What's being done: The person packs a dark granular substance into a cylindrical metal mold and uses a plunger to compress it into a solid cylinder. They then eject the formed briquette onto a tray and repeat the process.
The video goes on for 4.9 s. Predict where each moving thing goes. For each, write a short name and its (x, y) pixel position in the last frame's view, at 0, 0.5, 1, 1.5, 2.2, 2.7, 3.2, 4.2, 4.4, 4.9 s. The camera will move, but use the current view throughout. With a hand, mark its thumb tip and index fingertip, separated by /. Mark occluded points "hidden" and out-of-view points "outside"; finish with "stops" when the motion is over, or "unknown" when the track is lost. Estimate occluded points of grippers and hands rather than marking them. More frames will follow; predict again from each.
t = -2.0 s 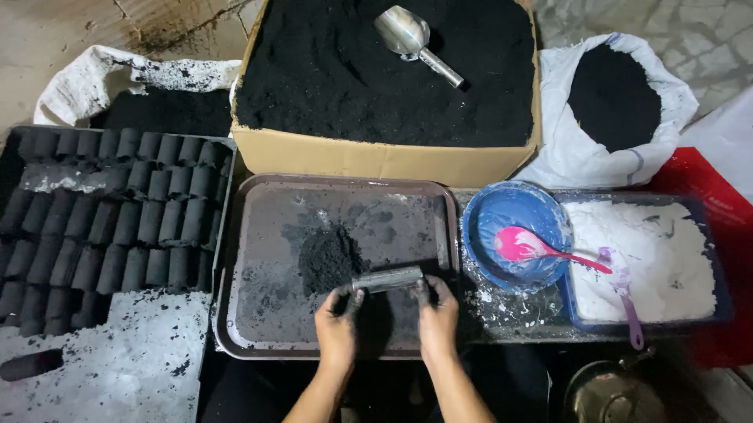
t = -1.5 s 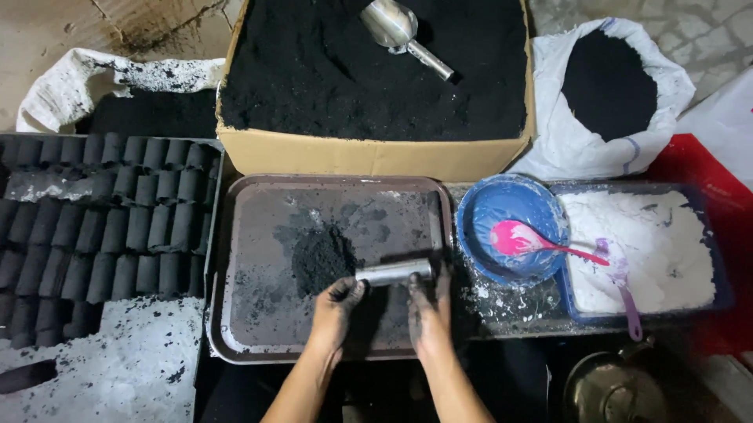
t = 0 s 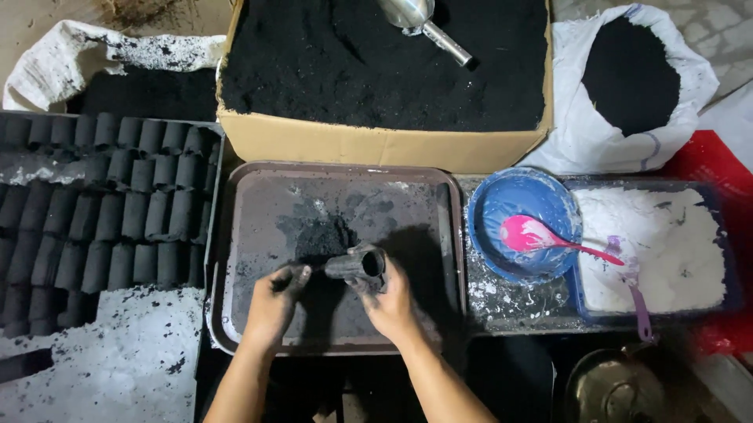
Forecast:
cylindrical metal mold tube: (355, 266) (434, 259) (458, 246) (466, 216) (442, 226) (435, 231) (396, 249) stops
left hand: (309, 270)/(316, 272) (328, 292)/(267, 259) (419, 339)/(432, 300) (436, 316)/(438, 274) (410, 288)/(394, 243) (405, 317)/(403, 270) (336, 288)/(351, 256) (317, 264)/(336, 251) (311, 254)/(334, 244) (373, 250)/(389, 246)
right hand: (352, 285)/(359, 253) (425, 274)/(432, 254) (454, 258)/(476, 240) (458, 232)/(471, 217) (435, 237)/(444, 222) (430, 255)/(439, 222) (383, 260)/(398, 249) (385, 267)/(397, 252) (387, 268)/(396, 252) (390, 273)/(399, 256)

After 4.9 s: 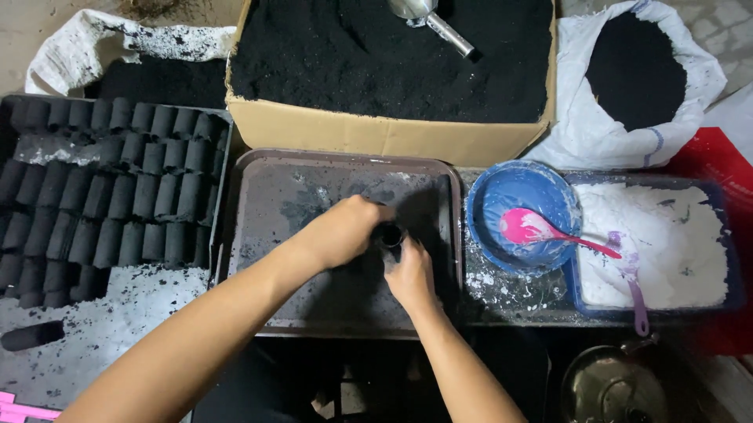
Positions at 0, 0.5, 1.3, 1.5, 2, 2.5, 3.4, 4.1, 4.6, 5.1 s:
left hand: (369, 229)/(384, 226) (386, 232)/(393, 239) (370, 249)/(409, 228) (347, 250)/(372, 202) (327, 249)/(344, 234) (333, 237)/(353, 225) (382, 236)/(406, 229) (308, 258)/(319, 232) (305, 249)/(318, 232) (344, 241)/(368, 224)

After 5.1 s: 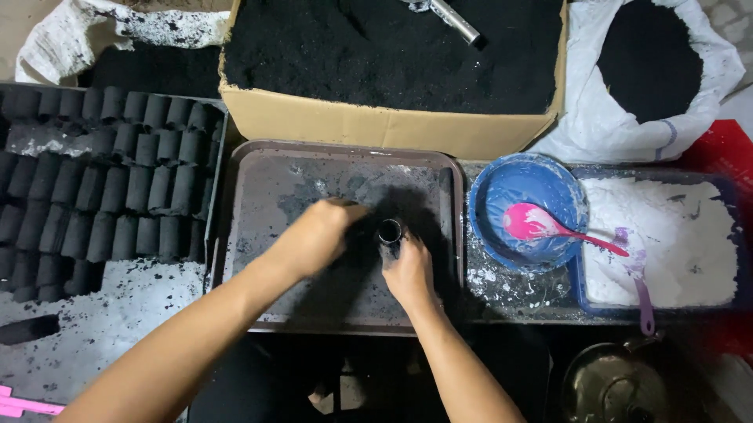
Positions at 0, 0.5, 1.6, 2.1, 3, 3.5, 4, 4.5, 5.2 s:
left hand: (340, 237)/(365, 219) (377, 231)/(401, 224) (333, 248)/(349, 243) (360, 231)/(388, 221) (361, 236)/(395, 214) (325, 285)/(294, 235) (325, 274)/(334, 241) (323, 241)/(346, 221) (367, 240)/(408, 218)
right hand: (380, 243)/(392, 232) (389, 253)/(397, 229) (385, 244)/(391, 233) (388, 250)/(395, 231) (391, 250)/(398, 223) (381, 238)/(391, 215) (378, 237)/(387, 221) (379, 239)/(388, 219) (394, 251)/(398, 247)

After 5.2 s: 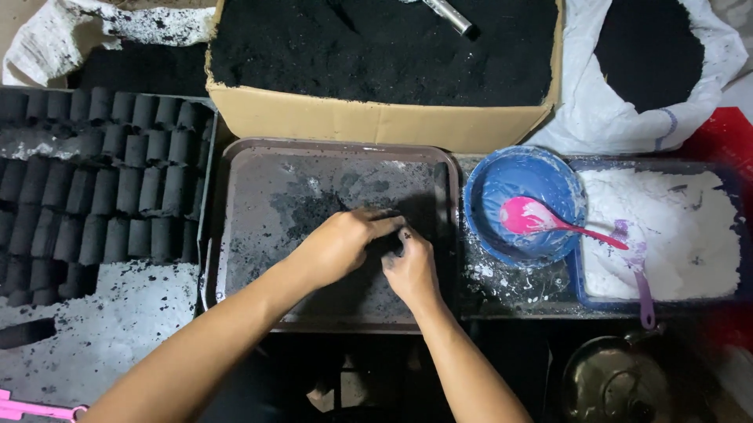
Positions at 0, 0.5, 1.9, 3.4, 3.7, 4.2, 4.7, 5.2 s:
long dark plunger rod: (444, 244) (444, 244) (444, 244) (444, 244) (444, 244) (444, 244) (438, 267) (452, 216)
left hand: (361, 241)/(402, 218) (347, 255)/(365, 228) (365, 219)/(374, 195) (377, 232)/(379, 228) (309, 237)/(314, 232) (388, 246)/(391, 215) (382, 246)/(389, 215) (377, 250)/(383, 215)
right hand: (389, 251)/(393, 247) (377, 240)/(387, 214) (376, 239)/(383, 229) (382, 242)/(386, 234) (381, 245)/(388, 237) (405, 263)/(404, 254) (438, 298)/(429, 298) (413, 235)/(414, 225)

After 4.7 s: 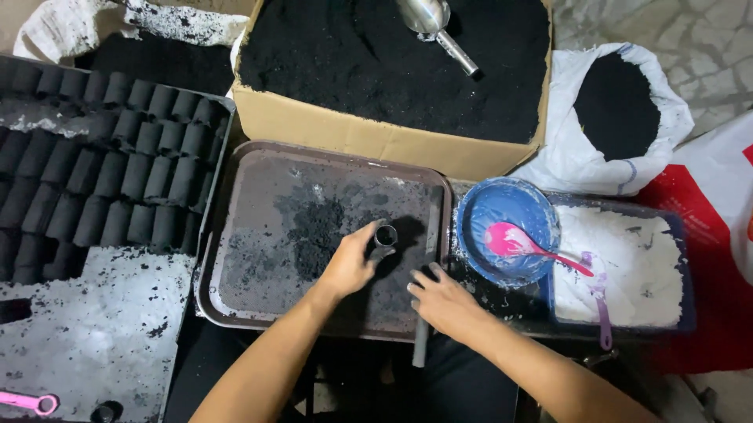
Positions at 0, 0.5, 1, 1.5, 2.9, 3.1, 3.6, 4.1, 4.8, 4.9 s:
long dark plunger rod: (427, 276) (448, 229) (530, 237) (500, 219) (455, 208) (437, 200) (470, 215) (458, 232) (409, 232) (420, 240)
left hand: (383, 251)/(392, 223) (377, 255)/(386, 222) (372, 255)/(383, 220) (369, 256)/(380, 221) (393, 242)/(393, 231) (392, 238)/(386, 240) (396, 233)/(392, 233) (394, 243)/(392, 234) (395, 239)/(389, 243) (395, 242)/(392, 240)
right hand: (426, 305)/(418, 305) (416, 241)/(417, 233) (511, 217)/(518, 215) (534, 187)/(522, 203) (421, 192)/(435, 188) (383, 208)/(384, 216) (406, 217)/(409, 224) (386, 220)/(391, 223) (363, 203)/(374, 242) (372, 204)/(371, 239)

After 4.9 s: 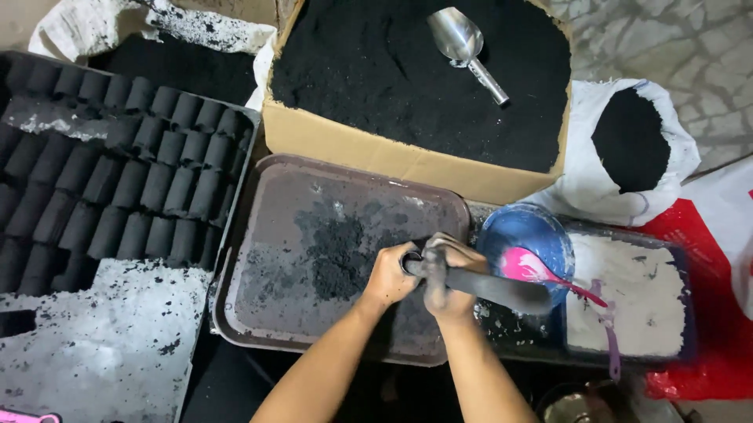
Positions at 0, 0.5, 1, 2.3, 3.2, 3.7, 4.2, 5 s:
long dark plunger rod: (474, 282) (490, 262) (503, 246) (498, 244) (462, 278) (490, 239) (482, 237) (474, 276)
right hand: (429, 243)/(420, 276) (434, 227)/(431, 235) (443, 226)/(440, 230) (436, 226)/(444, 227) (405, 241)/(413, 247) (433, 236)/(446, 238) (424, 226)/(431, 227) (418, 236)/(422, 262)

